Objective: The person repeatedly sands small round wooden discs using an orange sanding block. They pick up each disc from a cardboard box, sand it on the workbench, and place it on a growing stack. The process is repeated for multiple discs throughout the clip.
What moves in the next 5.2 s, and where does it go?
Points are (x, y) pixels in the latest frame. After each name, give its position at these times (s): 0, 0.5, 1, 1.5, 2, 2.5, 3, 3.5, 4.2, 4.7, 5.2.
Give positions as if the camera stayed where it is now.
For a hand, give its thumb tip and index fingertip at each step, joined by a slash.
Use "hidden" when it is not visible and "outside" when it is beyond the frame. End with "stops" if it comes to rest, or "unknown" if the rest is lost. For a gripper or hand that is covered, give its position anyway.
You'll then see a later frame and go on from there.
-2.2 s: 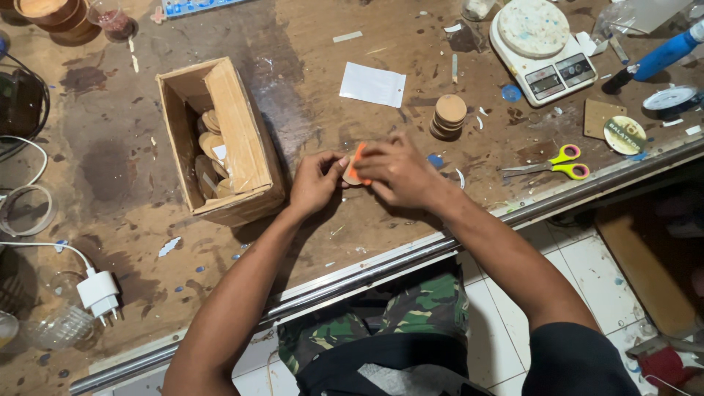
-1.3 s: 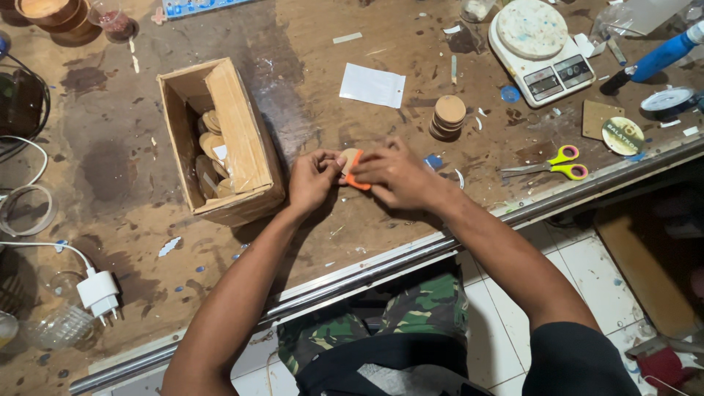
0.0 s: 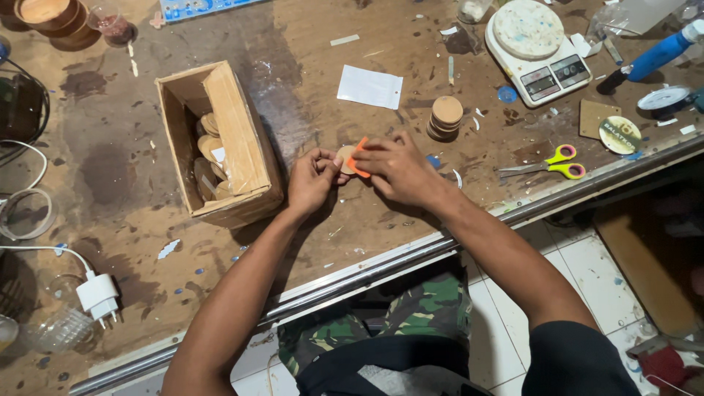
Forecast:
orange sanding block: (359, 160) (351, 175) (357, 163) (352, 170) (352, 169) (352, 175) (353, 170) (356, 167) (355, 165) (355, 168) (353, 172)

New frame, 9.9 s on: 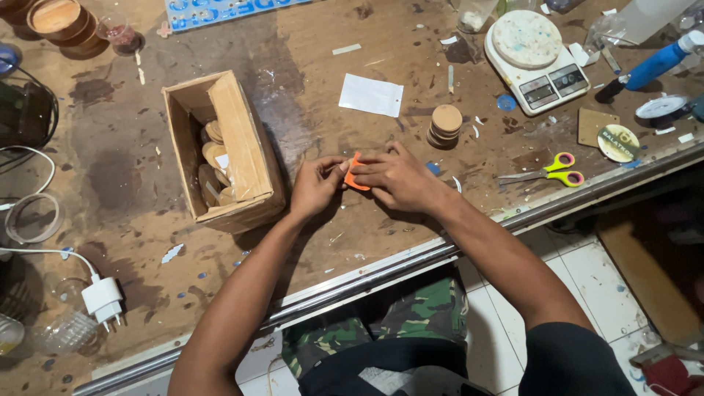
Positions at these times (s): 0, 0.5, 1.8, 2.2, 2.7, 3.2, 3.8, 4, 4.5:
orange sanding block: (355, 174) (367, 159) (381, 162) (381, 162) (381, 162) (377, 166) (374, 161) (372, 161) (367, 163)
round wooden disc: (354, 169) (354, 171) (382, 141) (449, 107) (446, 113) stops
left hand: (347, 163)/(351, 158) (347, 164)/(349, 160) (359, 163)/(356, 149) (362, 173)/(359, 152) (367, 181)/(366, 162) (372, 196)/(368, 188) (326, 234)/(335, 214) (220, 188)/(237, 166) (201, 187)/(213, 185)
right hand: (372, 189)/(351, 180) (377, 177)/(360, 166) (371, 170)/(377, 135) (435, 116)/(460, 96) (430, 122)/(451, 100) (370, 182)/(369, 156) (378, 171)/(373, 161) stops

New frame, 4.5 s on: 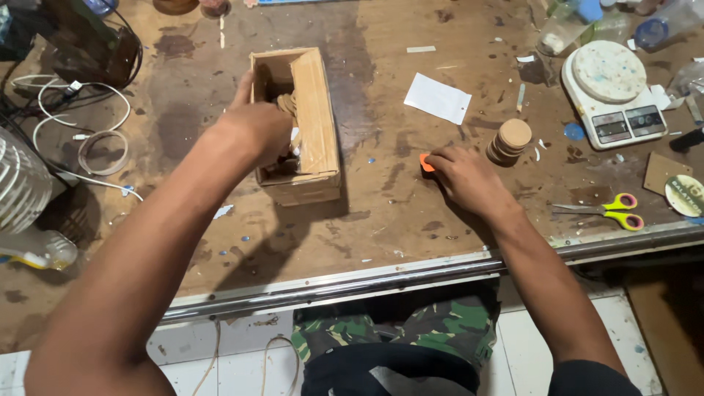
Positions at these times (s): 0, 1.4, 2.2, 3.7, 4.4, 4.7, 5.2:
orange sanding block: (429, 163) (450, 162) (472, 157) (434, 157) (428, 158) (434, 155) (434, 151)
round wooden disc: hidden (452, 141) (425, 148) (411, 149) stops
left hand: (271, 152)/(281, 153) (443, 142)/(440, 136) (416, 148)/(413, 138) (403, 152)/(401, 150) stops
right hand: (434, 171)/(428, 163) (441, 162)/(445, 159) (439, 150)/(441, 156) (429, 160)/(427, 151) (420, 173)/(412, 160) (422, 172)/(416, 160) (421, 169)/(418, 156)

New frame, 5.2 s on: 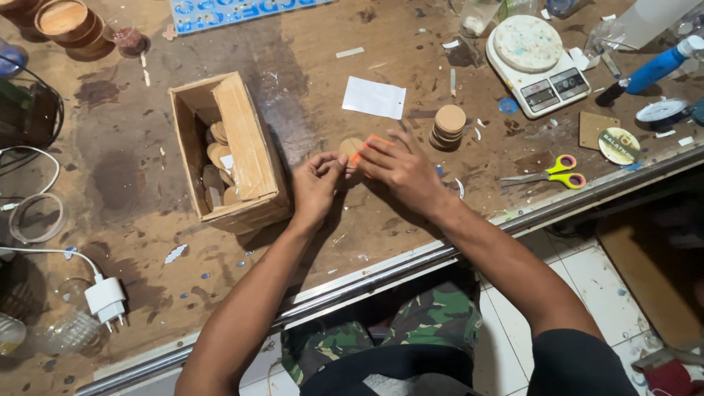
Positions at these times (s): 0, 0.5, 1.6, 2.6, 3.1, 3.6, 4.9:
orange sanding block: (364, 154) (355, 165) (354, 160) (363, 149) (356, 160) (357, 155) (362, 148)

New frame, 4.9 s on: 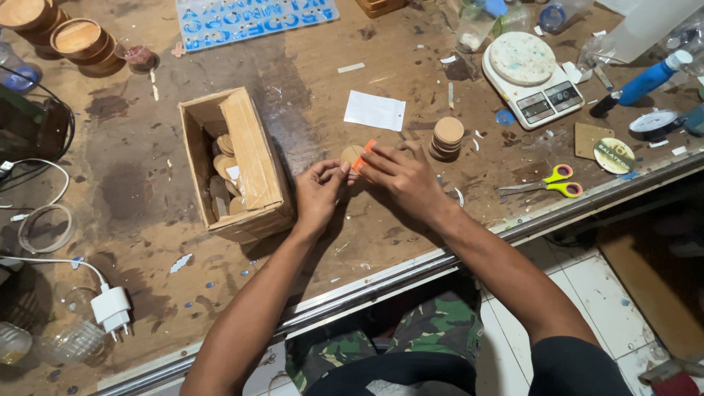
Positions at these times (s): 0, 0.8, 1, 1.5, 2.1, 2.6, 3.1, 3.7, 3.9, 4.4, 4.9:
orange sanding block: (364, 158) (365, 157) (358, 167) (357, 169) (365, 157) (359, 166) (370, 152) (356, 170) (368, 157) (355, 175) (364, 159)
right hand: (363, 177)/(354, 168) (365, 181)/(354, 172) (362, 184)/(354, 175) (364, 186)/(355, 182) (370, 174)/(360, 166) (360, 187)/(353, 180) (369, 173)/(359, 164) (359, 187)/(352, 182) (367, 174)/(359, 165) (357, 191)/(352, 186) (363, 182)/(357, 177)

